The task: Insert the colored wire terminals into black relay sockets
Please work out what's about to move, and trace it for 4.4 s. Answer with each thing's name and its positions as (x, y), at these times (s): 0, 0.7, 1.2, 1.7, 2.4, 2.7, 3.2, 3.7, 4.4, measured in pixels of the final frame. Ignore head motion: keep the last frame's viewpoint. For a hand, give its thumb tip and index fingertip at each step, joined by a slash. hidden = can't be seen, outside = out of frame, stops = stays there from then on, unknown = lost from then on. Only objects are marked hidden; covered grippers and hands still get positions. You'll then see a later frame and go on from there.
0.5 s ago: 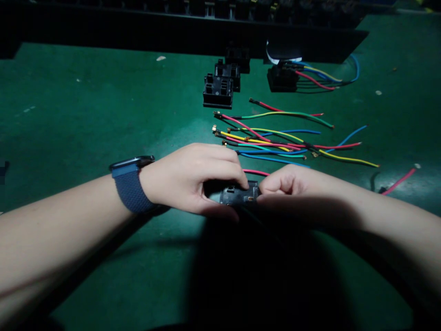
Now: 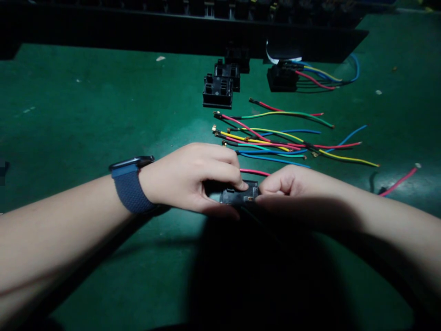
left hand: (236, 217)/(244, 192) (239, 219)/(243, 195) (238, 178)/(230, 178) (233, 159)/(213, 164) (232, 164)/(221, 168) (231, 166)/(219, 170) (232, 163)/(220, 167) (233, 163)/(218, 168) (230, 166)/(220, 171)

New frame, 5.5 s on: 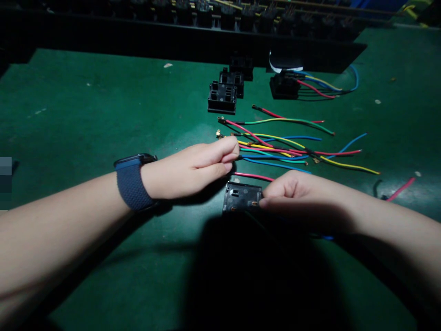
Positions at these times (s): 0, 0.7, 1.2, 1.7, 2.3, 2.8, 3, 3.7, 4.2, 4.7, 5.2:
black relay socket with attached wires: (243, 198) (242, 198) (236, 208) stops
red wire with brass terminal: (268, 151) (268, 151) (268, 151) (268, 151) (268, 151) (250, 143) (249, 142) (249, 140) (256, 153) (258, 159) (256, 168)
left hand: (232, 166)/(222, 169) (230, 171)/(235, 166) (230, 165)/(238, 158) (220, 163)/(236, 154) (228, 160)/(234, 154) (218, 143)/(222, 135) (218, 143)/(224, 138) (225, 138)/(227, 141) (236, 156)/(239, 154) (238, 163)/(240, 158) (243, 178)/(245, 164)
right hand: (256, 217)/(296, 216) (247, 215)/(289, 218) (263, 176)/(266, 176) (260, 171)/(251, 165) (262, 165)/(258, 169) (265, 164)/(258, 165) (267, 163)/(259, 160) (268, 162)/(257, 155) (263, 163)/(255, 161) (266, 171)/(255, 168) (260, 176)/(254, 178)

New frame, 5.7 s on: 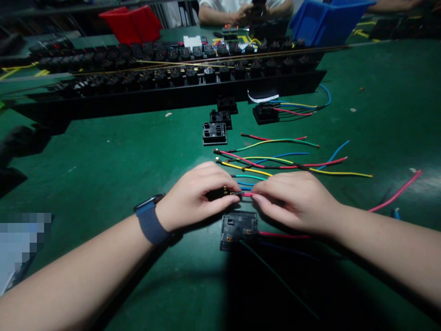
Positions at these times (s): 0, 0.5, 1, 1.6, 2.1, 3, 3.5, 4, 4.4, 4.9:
red wire with brass terminal: (248, 194) (247, 195) (248, 213) (249, 205) (251, 204) (249, 206) (249, 209) (248, 206) (249, 200) (249, 202)
left hand: (239, 201)/(241, 194) (244, 211)/(248, 205) (241, 215)/(250, 218) (244, 211)/(247, 207) (243, 208)/(247, 202) (241, 211)/(242, 210) (238, 211)/(237, 213) (241, 209)/(237, 205) (240, 205)/(240, 198) (239, 204)/(232, 205)
right hand: (257, 199)/(252, 199) (253, 210)/(250, 209) (256, 215)/(253, 219) (254, 210)/(253, 210) (256, 203)/(255, 208) (254, 210)/(253, 212) (254, 213)/(253, 215) (254, 210)/(250, 211) (255, 204)/(250, 206) (256, 206)/(252, 208)

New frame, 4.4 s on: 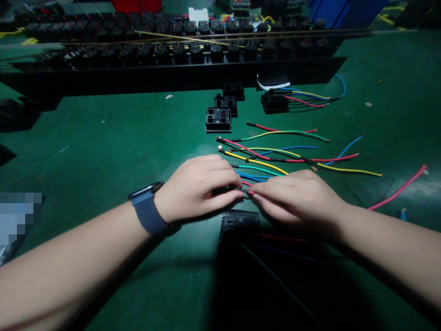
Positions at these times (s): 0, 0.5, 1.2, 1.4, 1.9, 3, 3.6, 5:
black relay socket with attached wires: (240, 228) (240, 228) (240, 228) (241, 224) (244, 210) (244, 212) stops
red wire with brass terminal: (251, 192) (251, 194) (258, 195) (262, 191) (259, 189) (257, 200) stops
left hand: (242, 196)/(242, 190) (241, 195)/(234, 196) (239, 202)/(234, 205) (236, 228)/(238, 217) (241, 206)/(237, 200) (238, 203)/(241, 199) (242, 205)/(243, 201) (241, 204)/(240, 201)
right hand: (258, 196)/(251, 198) (258, 198)/(253, 200) (263, 198)/(269, 210) (263, 195)/(273, 206) (256, 195)/(264, 201) (259, 206)/(274, 211) (257, 205)/(269, 215) (252, 206)/(259, 209)

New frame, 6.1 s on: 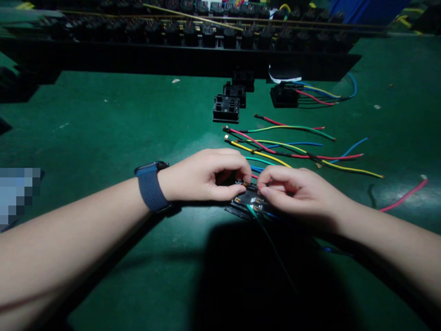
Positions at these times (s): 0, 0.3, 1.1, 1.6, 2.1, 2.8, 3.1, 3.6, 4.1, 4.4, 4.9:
right hand: (257, 193)/(262, 199) (258, 192)/(262, 200) (257, 190)/(261, 197) (260, 191)/(262, 194) (263, 200)/(278, 203) (264, 200)/(282, 200) (265, 198)/(285, 199) (265, 198)/(287, 199) (264, 200)/(281, 201) stops

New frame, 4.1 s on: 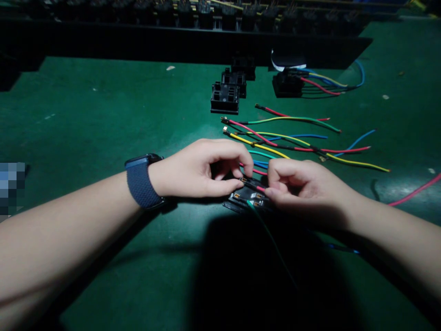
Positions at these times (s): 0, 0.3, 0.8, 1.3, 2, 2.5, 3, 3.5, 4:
black relay socket with attached wires: (246, 196) (246, 196) (245, 196) (246, 195) (247, 193) (250, 188) (254, 178) (256, 179) (253, 179)
red wire with brass terminal: (262, 189) (262, 188) (261, 187) (261, 187) (260, 187) (263, 189) (265, 179) (266, 189) (273, 193)
left hand: (241, 187)/(248, 179) (242, 187)/(247, 180) (244, 179)/(248, 177) (244, 178)/(252, 179) (244, 210)/(249, 184) (250, 209)/(254, 186) (254, 201)/(264, 169) (239, 180)/(260, 162) (240, 183)/(249, 173)
right hand: (265, 196)/(283, 198) (263, 196)/(284, 197) (262, 195)/(284, 196) (262, 197)/(283, 197) (260, 192)/(280, 195) (260, 183)/(255, 174) (256, 191)/(252, 174) (255, 199)/(259, 176) (255, 212)/(252, 182)

